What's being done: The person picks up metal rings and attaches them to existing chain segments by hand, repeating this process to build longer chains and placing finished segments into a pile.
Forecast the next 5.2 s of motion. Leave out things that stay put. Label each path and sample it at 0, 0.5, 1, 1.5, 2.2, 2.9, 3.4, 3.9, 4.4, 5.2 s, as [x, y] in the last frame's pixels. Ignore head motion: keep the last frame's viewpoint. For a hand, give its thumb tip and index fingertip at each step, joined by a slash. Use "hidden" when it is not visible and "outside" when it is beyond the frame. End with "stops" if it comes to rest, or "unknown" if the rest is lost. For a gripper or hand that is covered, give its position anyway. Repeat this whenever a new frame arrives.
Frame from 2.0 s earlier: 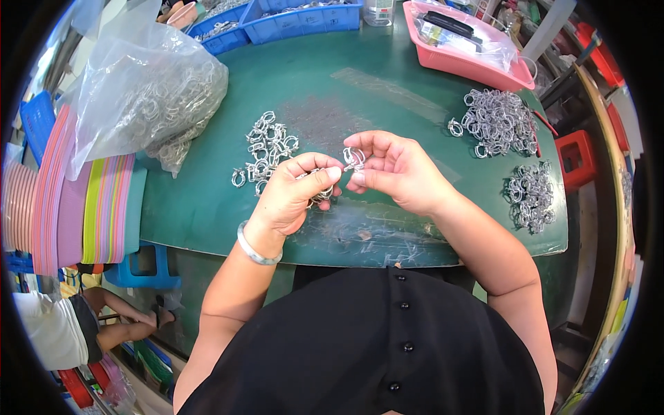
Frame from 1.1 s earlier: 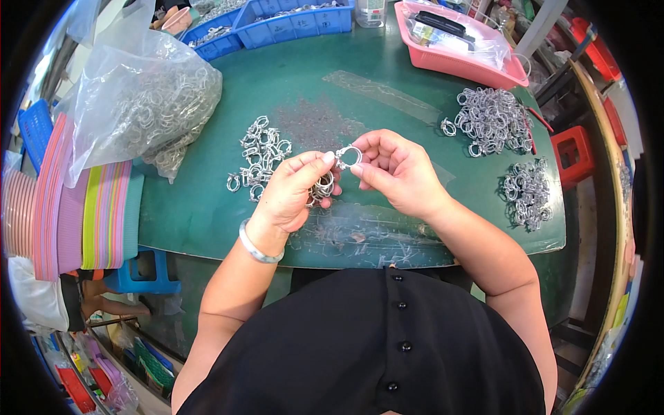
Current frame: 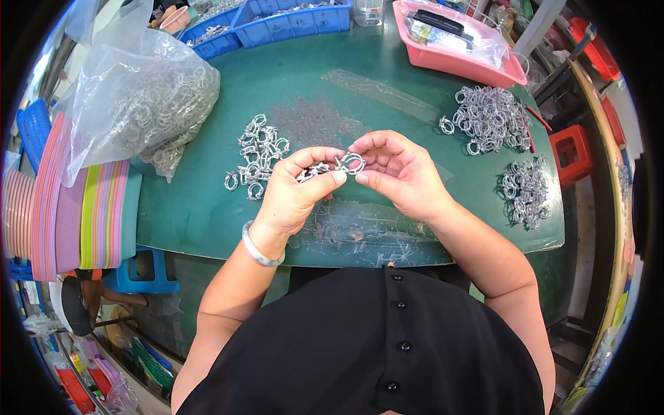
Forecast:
silver metal ring clamp: [352, 163] [351, 163] [360, 166] [329, 176] [281, 222] [281, 222] [281, 222] [281, 222] hidden hidden
handful of metal rings: [313, 172] [313, 174] [320, 175] [307, 206] [224, 186] hidden hidden hidden hidden hidden
small pile of metal rings: [258, 154] [258, 154] [258, 154] [258, 154] [258, 154] [258, 154] [258, 154] [253, 162] [267, 184] [373, 200]
left hand: [342, 174]/[342, 156] [343, 181]/[342, 156] [345, 175]/[346, 158] [308, 171]/[316, 163] [201, 166]/[216, 139] [124, 70]/[128, 77] [107, 59]/[120, 63] [181, 144]/[162, 120] [297, 215]/[249, 164] [365, 229]/[360, 169]
right hand: [360, 176]/[356, 148] [364, 175]/[358, 140] [363, 181]/[352, 156] [336, 186]/[326, 175] [350, 210]/[329, 195] [344, 208]/[324, 196] [335, 202]/[317, 189] [269, 153]/[252, 126] [272, 187]/[256, 158] [391, 206]/[376, 162]

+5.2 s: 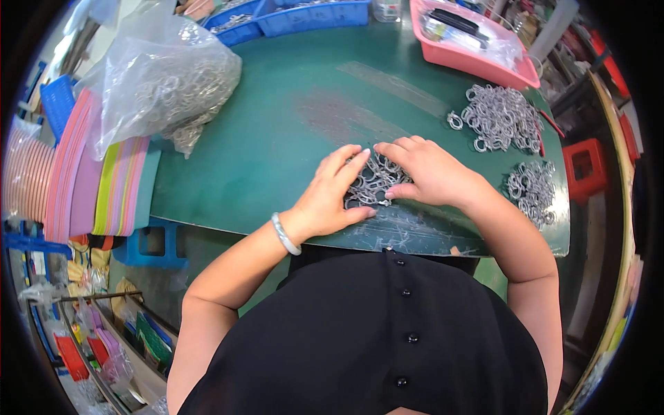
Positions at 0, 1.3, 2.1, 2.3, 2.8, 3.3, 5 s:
small pile of metal rings: [373, 181] [359, 191] stops
silver metal ring clamp: hidden [340, 171] [354, 163] [361, 161] [366, 158] [364, 158] hidden
left hand: [368, 213]/[366, 154] [332, 173]/[332, 161] [344, 163]/[355, 149] [349, 158]/[360, 144] [348, 152]/[360, 146] [346, 155]/[358, 146] [300, 149]/[320, 133]
right hand: [394, 192]/[383, 149] [348, 182]/[351, 163] [380, 166]/[375, 150] [367, 173]/[365, 152] [368, 171]/[367, 149] [376, 167]/[373, 146] [364, 184]/[361, 161]

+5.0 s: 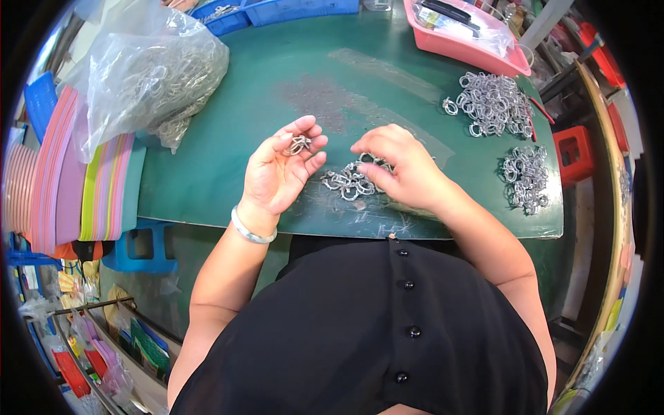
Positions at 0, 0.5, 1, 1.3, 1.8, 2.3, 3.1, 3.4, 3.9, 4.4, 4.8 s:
handful of metal rings: [300, 144] [310, 160] [323, 179] [339, 177] [298, 172] [309, 172] [335, 173] [348, 174] stops
silver metal ring clamp: hidden hidden [358, 170] [372, 168] hidden hidden hidden hidden hidden hidden hidden
left hand: [296, 136]/[314, 119] [328, 194]/[323, 170] [355, 183]/[351, 159] [371, 184]/[369, 156] [322, 165]/[325, 155] [333, 168]/[338, 157] [364, 151]/[370, 145] [357, 145]/[369, 148] [350, 141]/[369, 147] [351, 144]/[372, 145] [359, 150]/[371, 138]
right hand: [363, 171]/[359, 147] [379, 164]/[381, 156] [381, 177]/[373, 159] [385, 172]/[377, 158] [496, 93]/[494, 77] [378, 150]/[379, 143] [383, 159]/[377, 134] [381, 159]/[376, 140] [379, 161]/[377, 141] [385, 159]/[378, 139] [388, 161]/[381, 141]

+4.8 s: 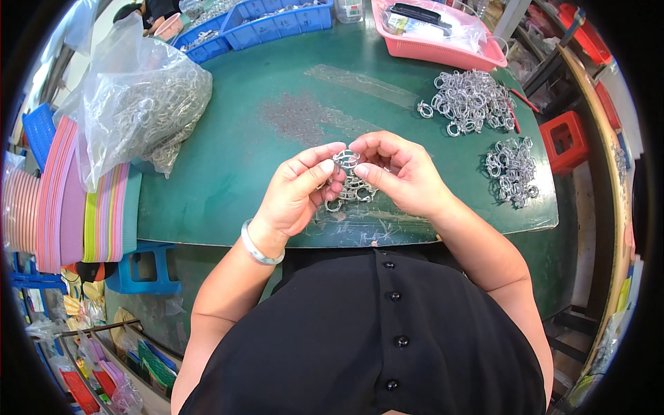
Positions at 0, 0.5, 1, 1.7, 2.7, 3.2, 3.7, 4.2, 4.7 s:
handful of metal rings: [323, 184] [315, 174] [318, 189] [307, 186] [315, 193] [315, 183] [315, 172] stops
silver metal ring clamp: [345, 160] [351, 165] [335, 160] [321, 155] hidden hidden hidden hidden hidden
silver metal ring clamp: hidden hidden hidden hidden hidden [368, 158] [354, 154] [352, 157] [352, 160]
left hand: [331, 163]/[344, 150] [340, 177]/[343, 148] [319, 158]/[337, 160] [303, 153]/[326, 159] [324, 173]/[327, 162] [348, 195]/[344, 179] [343, 168]/[343, 160] [338, 171]/[345, 157] [339, 172]/[346, 156]
right hand: [360, 171]/[352, 152] [363, 174]/[359, 135] [357, 162]/[352, 144] [371, 160]/[366, 150] [374, 159]/[373, 158] [375, 156]/[370, 151] [365, 152]/[358, 146] [373, 146]/[358, 145] [365, 153]/[358, 148]

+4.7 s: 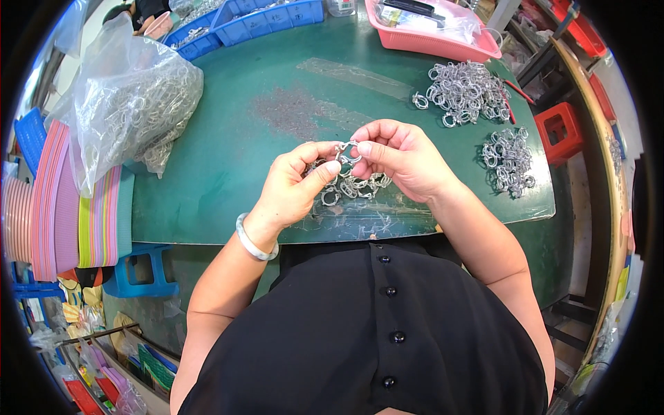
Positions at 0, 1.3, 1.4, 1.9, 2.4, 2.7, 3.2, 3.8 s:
handful of metal rings: [313, 167] [304, 161] [298, 162] [297, 169] [319, 178] [320, 180] [299, 177] [309, 179]
silver metal ring clamp: hidden [368, 148] [368, 152] [337, 156] [338, 149] [342, 150] hidden hidden
left hand: [336, 166]/[342, 149] [279, 137]/[308, 137] [272, 138]/[303, 140] [325, 157]/[329, 153] [321, 146]/[334, 152] [324, 149]/[336, 153] [304, 154]/[312, 148] [316, 156]/[324, 155]
right hand: [362, 145]/[355, 141] [377, 144]/[371, 136] [369, 154]/[363, 145] [348, 152]/[346, 145] [359, 149]/[343, 138] [356, 161]/[343, 140] [458, 84]/[462, 72] [376, 161]/[380, 144]

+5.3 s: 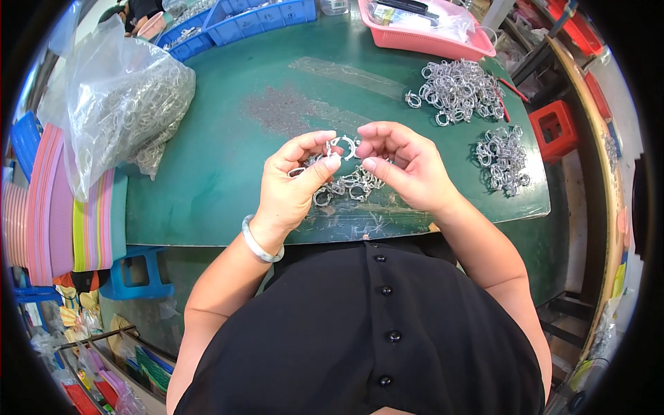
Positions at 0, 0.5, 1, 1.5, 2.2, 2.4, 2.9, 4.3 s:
handful of metal rings: [305, 168] [305, 171] [323, 182] [309, 175] [321, 177] [320, 172] [323, 176] [95, 124]
silver metal ring clamp: [343, 147] [343, 154] [337, 152] [313, 156] hidden hidden hidden hidden
left hand: [334, 161]/[332, 135] [333, 166]/[332, 136] [323, 156]/[333, 139] [295, 149]/[317, 141] [332, 148]/[337, 151] [325, 140]/[335, 147] [325, 145]/[338, 146] [78, 109]/[80, 98]
right hand: [368, 162]/[362, 136] [356, 160]/[347, 149] [362, 163]/[358, 147] [373, 141]/[369, 134] [349, 148]/[352, 146] [360, 136]/[352, 136] [355, 154]/[350, 153] [392, 161]/[390, 149]

